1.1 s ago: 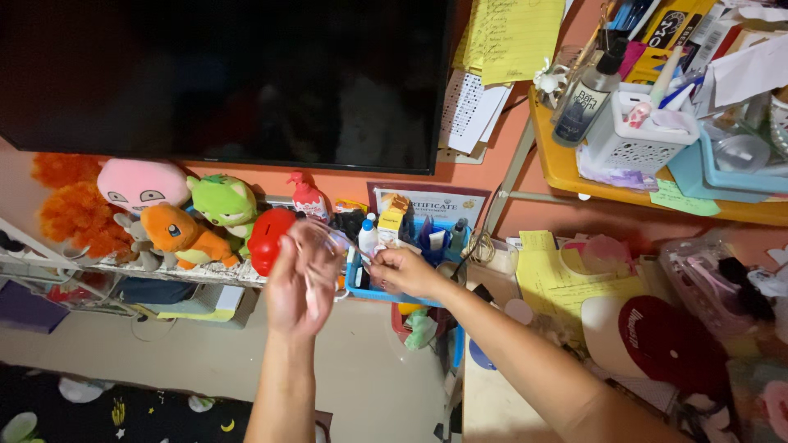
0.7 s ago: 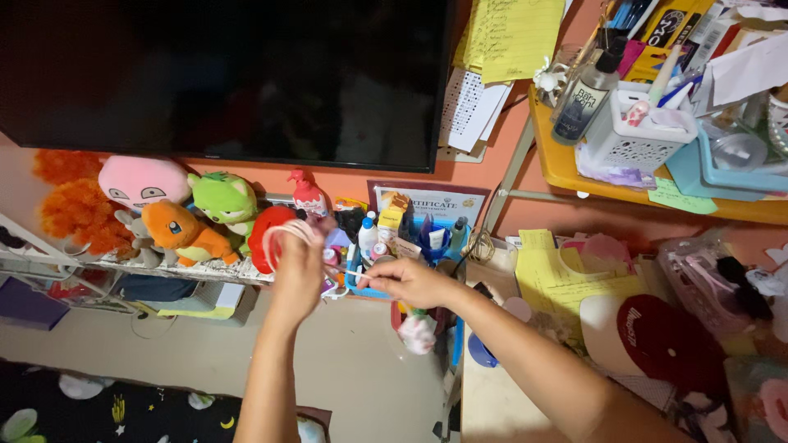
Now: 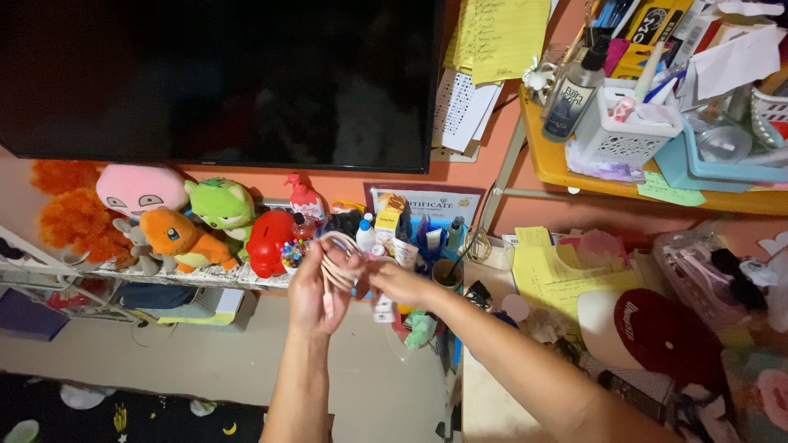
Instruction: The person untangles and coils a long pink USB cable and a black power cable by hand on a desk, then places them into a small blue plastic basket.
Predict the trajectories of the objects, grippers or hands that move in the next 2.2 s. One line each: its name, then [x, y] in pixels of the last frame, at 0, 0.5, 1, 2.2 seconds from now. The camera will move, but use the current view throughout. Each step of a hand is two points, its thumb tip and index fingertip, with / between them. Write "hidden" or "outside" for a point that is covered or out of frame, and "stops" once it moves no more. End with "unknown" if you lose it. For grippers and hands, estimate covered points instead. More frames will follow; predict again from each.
pink USB cable: [340, 263] [338, 260] [369, 320] [371, 279]
left hand: [313, 244]/[331, 247] [358, 256]/[359, 270] [377, 292]/[380, 309] [357, 256]/[367, 251]
right hand: [362, 279]/[355, 277] [382, 300]/[376, 266] [396, 340]/[371, 297] [382, 265]/[377, 264]

